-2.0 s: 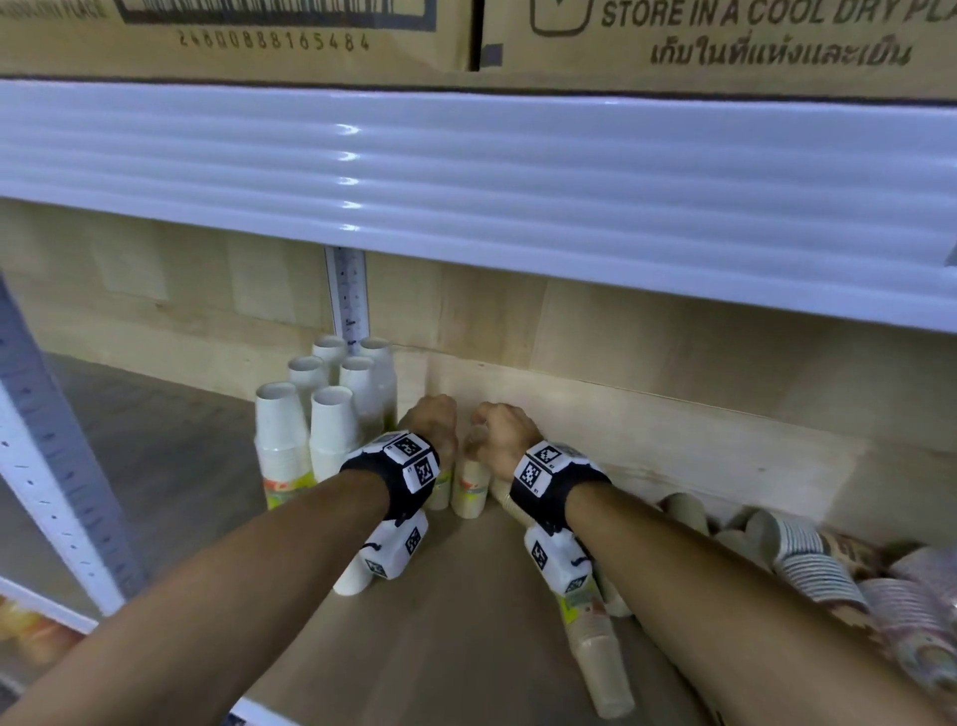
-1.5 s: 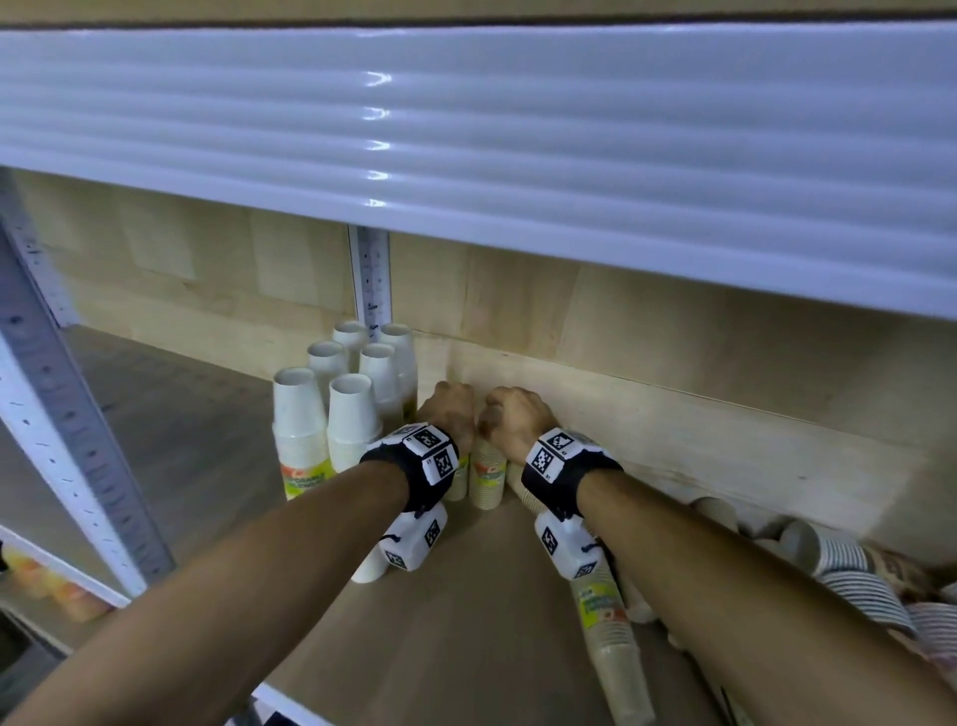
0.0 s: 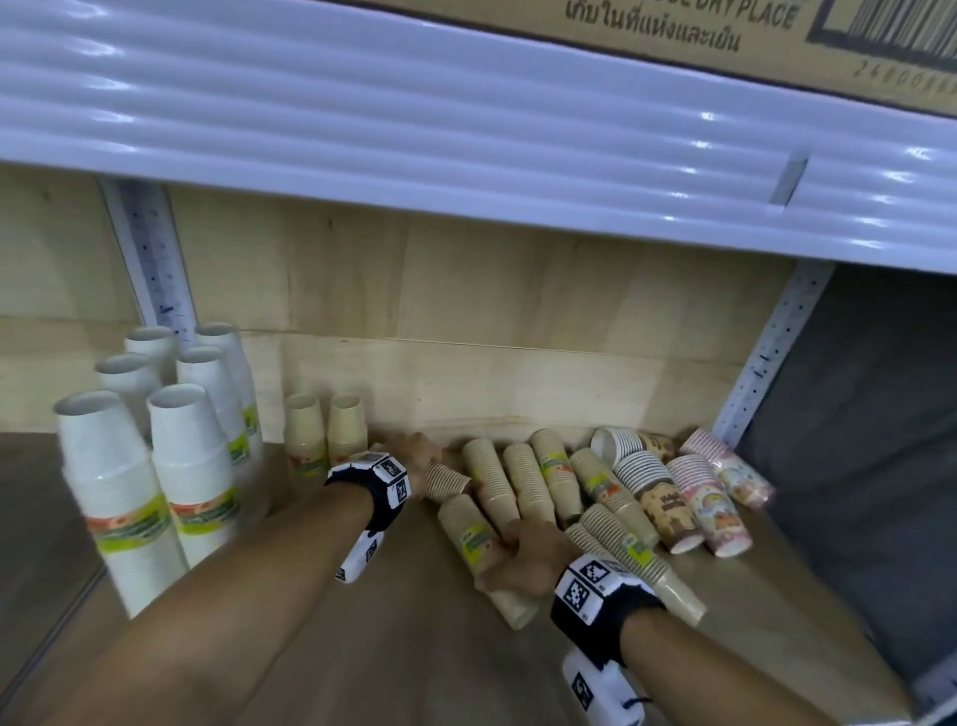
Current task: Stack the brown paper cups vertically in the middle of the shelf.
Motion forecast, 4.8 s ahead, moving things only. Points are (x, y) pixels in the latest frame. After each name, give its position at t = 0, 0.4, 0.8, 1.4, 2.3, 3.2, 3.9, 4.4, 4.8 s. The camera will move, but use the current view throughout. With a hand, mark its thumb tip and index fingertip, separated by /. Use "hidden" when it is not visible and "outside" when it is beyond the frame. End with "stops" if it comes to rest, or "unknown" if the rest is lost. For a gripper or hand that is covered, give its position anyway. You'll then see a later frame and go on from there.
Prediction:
stack of brown paper cups: (437, 479) (440, 479) (462, 463) (424, 513) (424, 521) (419, 530) (422, 526) (423, 525) (383, 517)
stack of brown paper cups: (486, 558) (489, 560) (500, 549) (474, 503) (452, 502) (453, 505) (453, 503) (454, 504) (426, 493)
left hand: (427, 468)/(434, 472) (432, 477)/(426, 473) (434, 468)/(457, 444) (407, 487)/(416, 459) (429, 459)/(437, 433) (427, 456)/(429, 422) (430, 452)/(432, 433) (428, 452)/(434, 433) (388, 444)/(395, 427)
right hand: (474, 578)/(499, 549) (486, 586)/(501, 537) (500, 572)/(526, 548) (483, 490)/(495, 464) (455, 433)/(451, 431) (443, 451)/(454, 427) (451, 446)/(452, 437) (449, 454)/(450, 444) (425, 443)/(428, 428)

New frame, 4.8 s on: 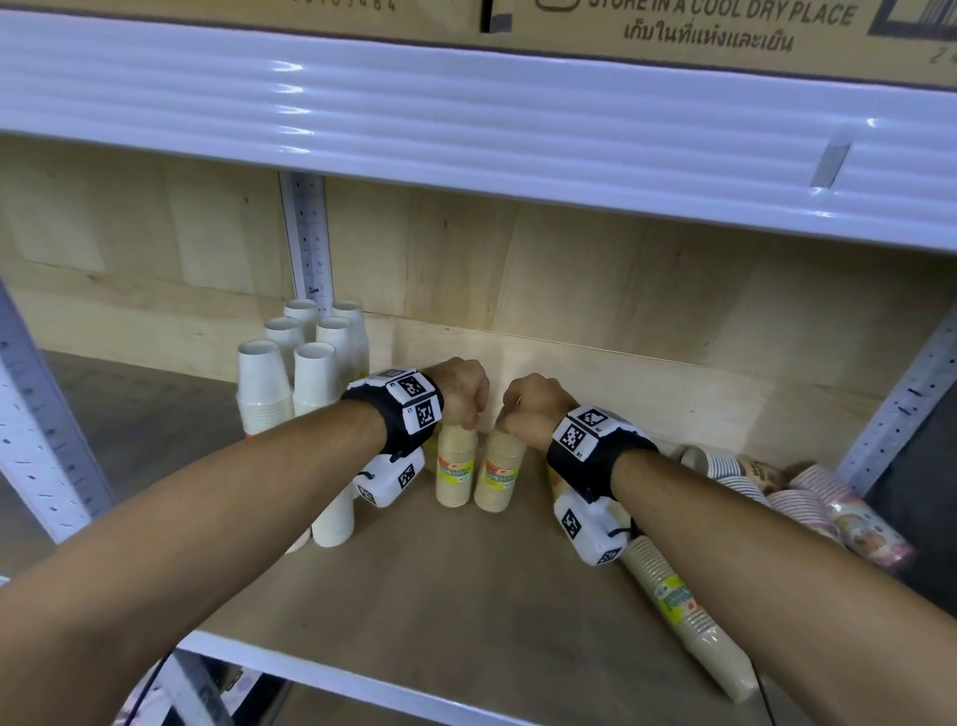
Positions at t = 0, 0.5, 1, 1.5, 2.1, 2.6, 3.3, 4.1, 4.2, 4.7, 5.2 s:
stack of brown paper cups: (455, 463) (400, 445) (394, 442) (408, 427) stops
stack of brown paper cups: (499, 469) (441, 446) (428, 443) (445, 425) stops
stack of brown paper cups: (577, 495) (577, 495) (577, 495) (577, 495) (577, 495) (571, 485) (560, 494) (555, 513) (547, 513) (543, 517) (554, 529)
stack of brown paper cups: (685, 614) (685, 614) (685, 614) (685, 614) (685, 614) (684, 599) (679, 597) (608, 515) (593, 517) (579, 523) (589, 532)
left hand: (472, 421)/(480, 407) (425, 390)/(421, 402) (410, 393)/(413, 403) (442, 384)/(456, 369) (579, 477)/(577, 471) (574, 538)/(597, 511) (576, 547)/(596, 524) (576, 477)/(574, 448) (563, 473)/(565, 444) (557, 467)/(560, 439) (565, 461)/(561, 436)
right hand: (504, 424)/(509, 413) (446, 410)/(450, 406) (435, 405)/(429, 409) (479, 417)/(486, 398) (656, 523)/(664, 516) (688, 620)/(697, 599) (683, 625)/(698, 600) (608, 467)/(617, 447) (594, 467)/(599, 447) (574, 470)/(582, 459) (569, 470)/(582, 446)

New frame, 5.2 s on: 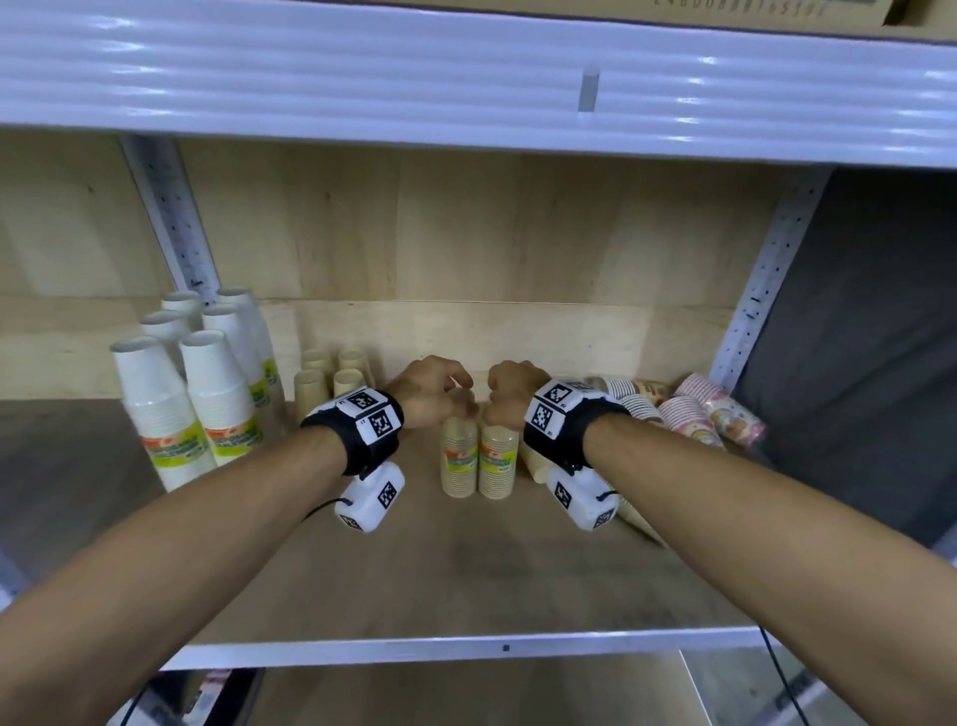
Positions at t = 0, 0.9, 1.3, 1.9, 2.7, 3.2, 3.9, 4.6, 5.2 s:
stack of brown paper cups: (459, 454) (460, 454) (428, 457) (319, 456) (300, 455) (320, 414) stops
stack of brown paper cups: (498, 457) (499, 455) (470, 455) (366, 451) (341, 451) (361, 421) stops
stack of brown paper cups: (630, 502) (630, 502) (630, 502) (630, 502) (630, 502) (630, 502) (630, 502) (620, 460) (617, 446)
left hand: (478, 406)/(473, 385) (478, 401)/(478, 387) (436, 409)/(446, 396) (325, 412)/(339, 399) (328, 391)/(336, 394) (418, 374)/(434, 357) (537, 446)/(541, 435) (540, 474)/(559, 460) (557, 445)/(568, 421)
right hand: (484, 414)/(494, 391) (496, 412)/(497, 402) (468, 406)/(473, 401) (367, 413)/(372, 395) (355, 401)/(360, 390) (483, 373)/(489, 357) (621, 478)/(635, 453) (627, 513)/(638, 467) (632, 480)/(642, 453)

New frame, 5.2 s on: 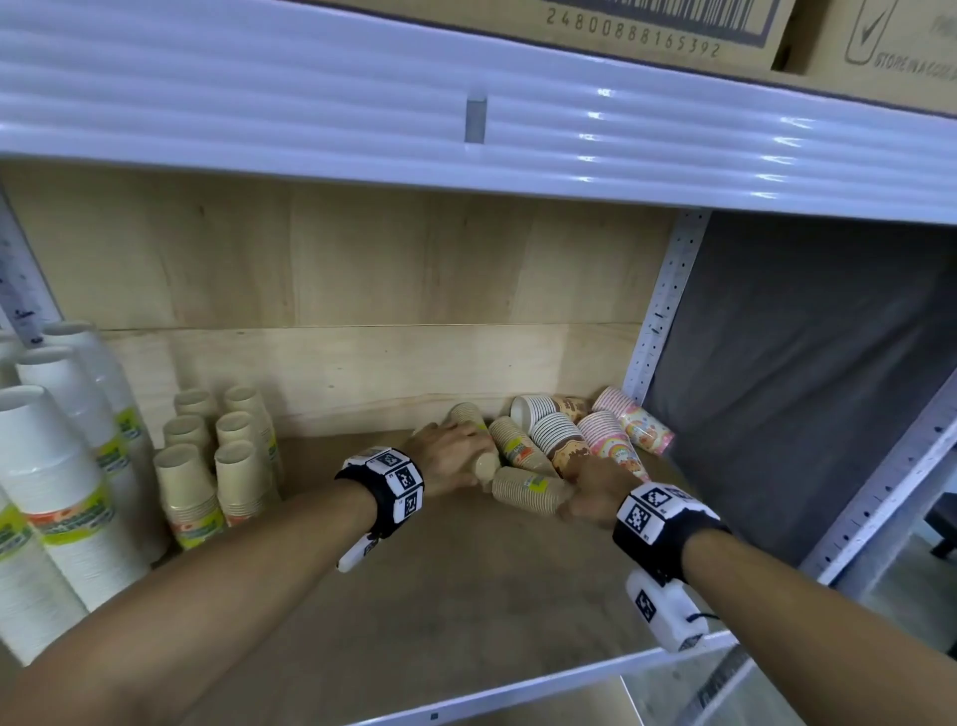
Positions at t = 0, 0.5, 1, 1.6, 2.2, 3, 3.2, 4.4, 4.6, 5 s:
stack of brown paper cups: (464, 457) (444, 471) (419, 477) (419, 479) (419, 482) (418, 483) (418, 485) (190, 566) (171, 569) (169, 571)
stack of brown paper cups: (538, 493) (514, 472) (459, 482) (458, 482) (458, 481) (460, 480) (460, 482) (264, 551) (241, 557) (237, 557)
left hand: (480, 477)/(490, 448) (466, 432)/(458, 415) (431, 441)/(423, 416) (428, 434)/(428, 419) (426, 430)/(427, 421) (428, 429)/(428, 426) (434, 435)/(427, 428) (186, 514)/(200, 497) (169, 524)/(187, 501) (180, 505)/(191, 489)
right hand: (557, 508)/(565, 476) (509, 444)/(514, 413) (456, 451)/(450, 425) (454, 433)/(462, 424) (447, 435)/(461, 424) (449, 435)/(465, 430) (458, 437)/(465, 438) (249, 502)/(255, 480) (225, 512)/(233, 495) (211, 516)/(231, 503)

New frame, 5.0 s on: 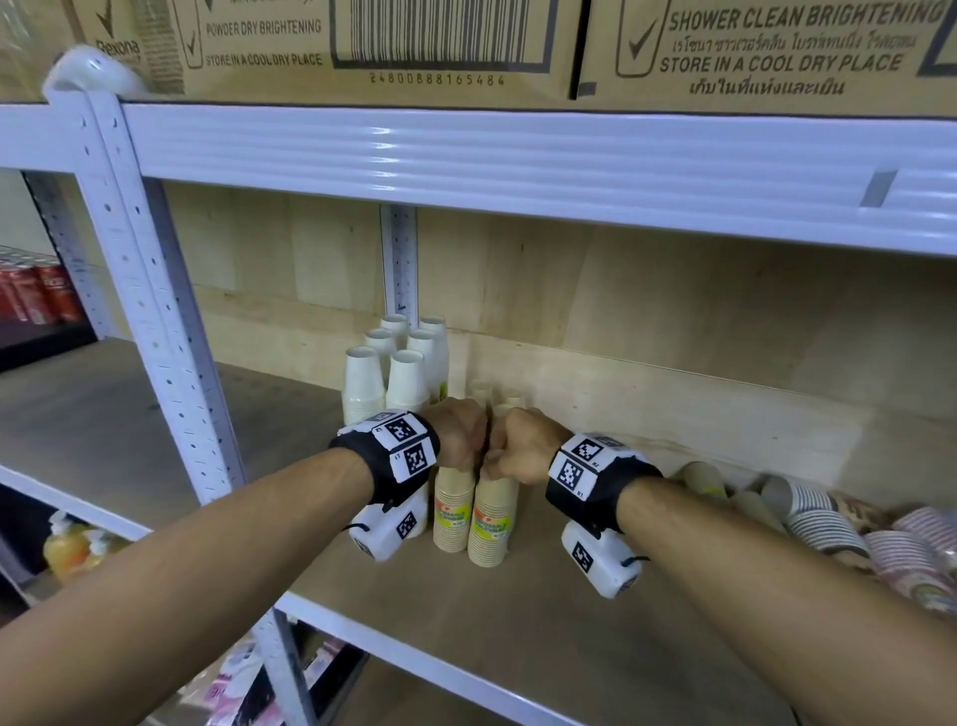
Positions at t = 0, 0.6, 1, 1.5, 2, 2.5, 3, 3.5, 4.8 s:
stack of brown paper cups: (453, 503) (460, 472) stops
stack of brown paper cups: (492, 515) (498, 538) stops
stack of brown paper cups: hidden hidden (717, 507) (722, 509) (722, 511) (724, 493) (673, 489) (641, 508) (637, 512)
stack of brown paper cups: hidden hidden (783, 566) (774, 530) (772, 532) (765, 521) (719, 515) (684, 529) (679, 529)
left hand: (468, 459)/(474, 450) (540, 422)/(559, 415) (653, 468)/(674, 454) (726, 528)/(743, 514) (716, 539)/(753, 538) (716, 512)/(742, 497) (685, 479)/(680, 458) (658, 491)/(648, 468) (656, 469)/(661, 457)
right hand: (486, 475)/(500, 471) (583, 458)/(589, 457) (727, 497)/(740, 505) (783, 565)/(779, 545) (766, 570)/(788, 537) (781, 531)/(782, 527) (718, 482)/(719, 463) (681, 485)/(676, 468) (679, 475)/(682, 460)

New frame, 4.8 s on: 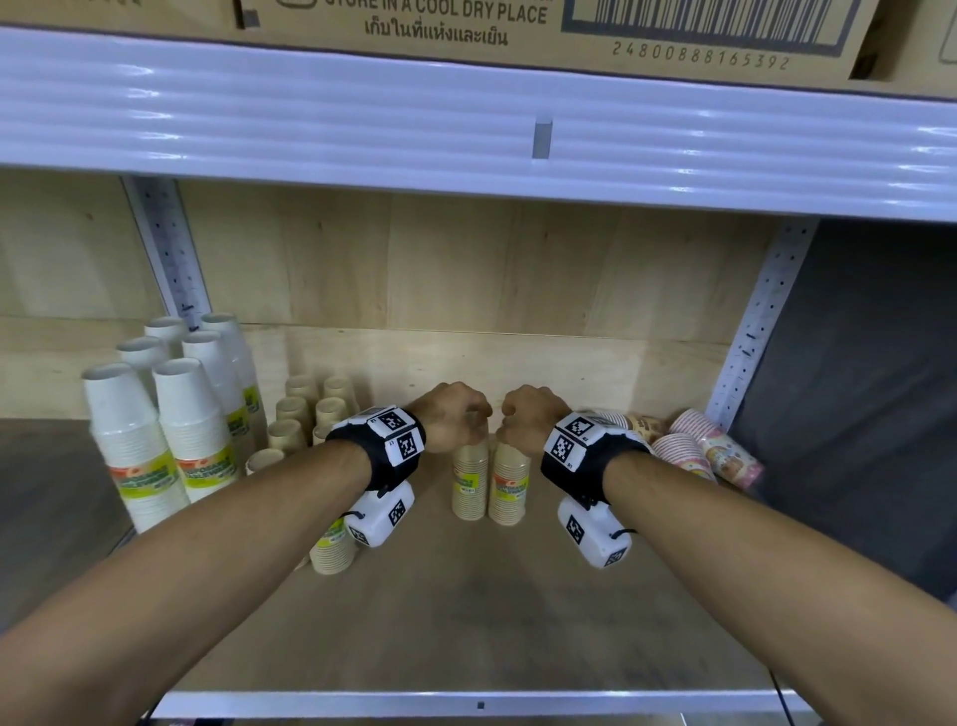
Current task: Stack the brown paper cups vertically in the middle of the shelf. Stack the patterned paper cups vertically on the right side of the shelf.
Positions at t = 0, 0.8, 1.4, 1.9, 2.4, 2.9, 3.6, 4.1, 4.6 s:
stack of brown paper cups: (470, 476) (440, 500) (291, 579) (252, 578) (238, 588) (237, 581) (247, 585) (247, 585) hidden
stack of brown paper cups: (510, 481) (483, 500) (354, 572) (307, 585) (290, 592) (299, 569) (302, 565) (302, 565) hidden
left hand: (482, 430)/(487, 418) (442, 457)/(452, 443) (288, 522)/(286, 498) (259, 537)/(262, 506) (242, 540)/(254, 507) (244, 524)/(258, 497) (313, 444)/(322, 416) (500, 417)/(504, 395) (628, 484)/(645, 454)
right hand: (504, 431)/(507, 417) (472, 444)/(468, 436) (331, 511)/(333, 495) (278, 524)/(288, 510) (257, 545)/(273, 518) (274, 523)/(289, 503) (341, 453)/(348, 436) (543, 434)/(547, 424) (675, 451)/(679, 454)

